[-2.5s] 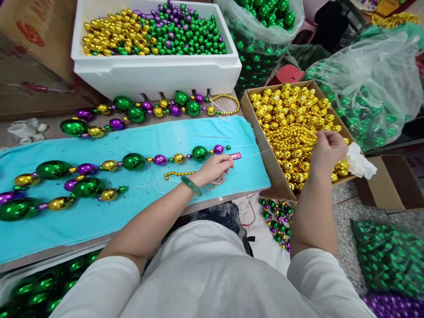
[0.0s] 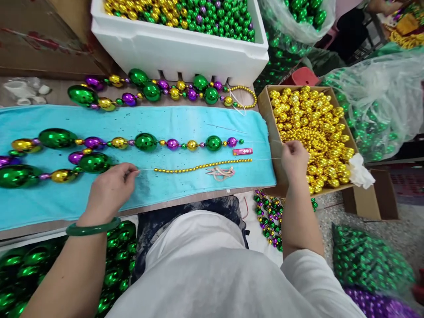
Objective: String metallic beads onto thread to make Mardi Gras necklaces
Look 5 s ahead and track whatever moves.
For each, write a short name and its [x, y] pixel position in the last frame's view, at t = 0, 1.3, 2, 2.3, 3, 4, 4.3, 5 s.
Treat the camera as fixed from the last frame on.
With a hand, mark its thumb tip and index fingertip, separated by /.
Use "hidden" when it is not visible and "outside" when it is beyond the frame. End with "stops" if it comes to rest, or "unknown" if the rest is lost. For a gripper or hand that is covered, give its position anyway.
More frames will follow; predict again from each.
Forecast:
strand of small gold beads: [204, 166] [211, 166] [212, 165] [213, 165] [213, 165] [205, 166] stops
thin white thread: [266, 159] [255, 159] stops
left hand: [137, 171]/[136, 173] [155, 172]/[159, 168] [165, 174]/[168, 166] [170, 173]/[173, 170] [174, 172]/[177, 170] [195, 169]/[195, 168] [195, 169]/[195, 164] [210, 166]/[209, 163]

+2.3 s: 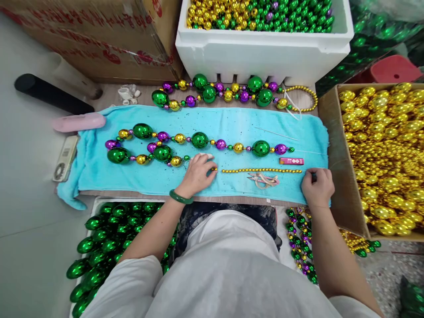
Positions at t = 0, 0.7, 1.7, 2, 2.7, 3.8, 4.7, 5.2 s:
strand of small gold beads: [255, 170] [255, 170] [248, 170] [248, 170] [251, 170] [245, 169] [242, 165] [243, 166]
left hand: [215, 171]/[216, 169] [219, 171]/[220, 169] [237, 171]/[237, 170] [238, 171]/[237, 166] [253, 171]/[252, 168] [256, 170]/[254, 167] [274, 173]/[270, 170] [273, 173]/[270, 169]

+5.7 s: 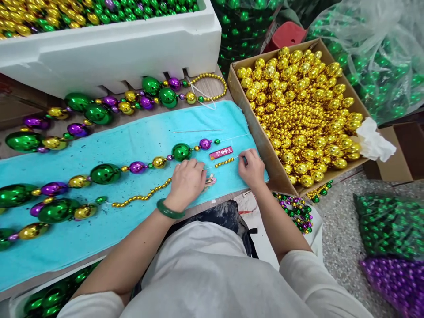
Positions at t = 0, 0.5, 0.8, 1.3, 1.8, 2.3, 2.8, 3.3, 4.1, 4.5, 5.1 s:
strand of small gold beads: [170, 181] [174, 179] [173, 180] [164, 187] [121, 218] stops
small scissors: [210, 181] [210, 181] [210, 181] [210, 181] [210, 181] [210, 181] [210, 181] [210, 181] [210, 181] [192, 185] [201, 187]
thin white thread: [237, 158] [237, 158] [237, 158] [224, 161] [195, 161] [191, 160] [210, 163] [232, 151] [250, 149] [248, 152] [238, 157]
left hand: [205, 172]/[203, 170] [217, 166]/[217, 166] [220, 165]/[217, 165] [219, 162]/[222, 166] [172, 160]/[170, 164] [107, 173]/[103, 182] [189, 183]/[191, 163] [179, 163]/[188, 165] [205, 172]/[205, 174] [193, 171]/[197, 172] [196, 171]/[197, 171]
right hand: [242, 158]/[239, 159] [242, 158]/[239, 158] [242, 158]/[238, 158] [227, 167]/[220, 159] [218, 166]/[215, 168] [246, 148]/[244, 148] [220, 166]/[215, 167] [265, 145]/[262, 147] [297, 133]/[291, 130] [200, 194]/[195, 185] [208, 191]/[208, 189]

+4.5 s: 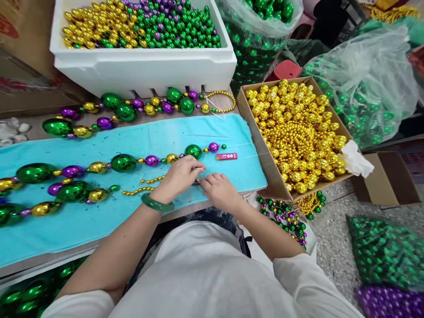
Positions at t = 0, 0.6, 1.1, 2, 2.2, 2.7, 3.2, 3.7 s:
small scissors: [198, 183] [205, 186] [228, 180] [215, 184] [214, 184] [214, 184] [212, 182] [237, 143]
thin white thread: [252, 156] [243, 159] [242, 159] [245, 162] [244, 164] [246, 161] [245, 161] hidden
left hand: [203, 168]/[205, 170] [206, 167]/[206, 169] [202, 168]/[205, 172] [202, 176]/[205, 178] [202, 177]/[204, 180] [202, 178]/[205, 182] [201, 179]/[205, 182] [195, 171]/[199, 171]
right hand: [205, 190]/[201, 183] [212, 189]/[212, 188] [224, 182]/[227, 181] [214, 174]/[208, 184] [213, 174]/[208, 184] [211, 175]/[208, 185] [210, 173]/[208, 183] [234, 147]/[231, 147]

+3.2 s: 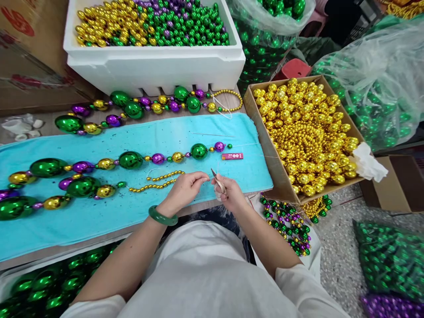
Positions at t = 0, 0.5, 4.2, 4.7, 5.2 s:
strand of small gold beads: [164, 185] [164, 185] [164, 185] [142, 196] hidden
large green, purple and gold bead necklace: [83, 167] [83, 167] [98, 162] [70, 168] hidden
small scissors: [218, 182] [243, 143] [230, 170] stops
left hand: [206, 178]/[210, 182] [201, 170]/[204, 170] [131, 156]/[142, 159] [105, 144]/[114, 147] outside
right hand: [216, 173]/[213, 183] [240, 147]/[237, 147] unknown

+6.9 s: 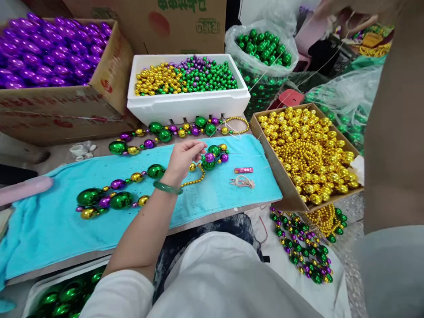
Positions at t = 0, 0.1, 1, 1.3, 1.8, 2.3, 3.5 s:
strand of small gold beads: [200, 179] [202, 179] [203, 179] [180, 190] [186, 185] stops
large green, purple and gold bead necklace: [136, 178] [140, 177] [148, 175] [151, 176] [149, 174] [148, 174] [146, 173]
small scissors: [242, 182] [242, 182] [247, 178] [234, 175] [236, 174] [231, 175] [241, 174]
thin white thread: [278, 102] [266, 108] [262, 153] [265, 153] [262, 158] stops
left hand: [208, 145]/[208, 147] [213, 150]/[212, 152] [218, 159]/[216, 160] [222, 159]/[219, 163] [219, 159]/[219, 162] [221, 161]/[219, 166] [222, 160]/[222, 164]

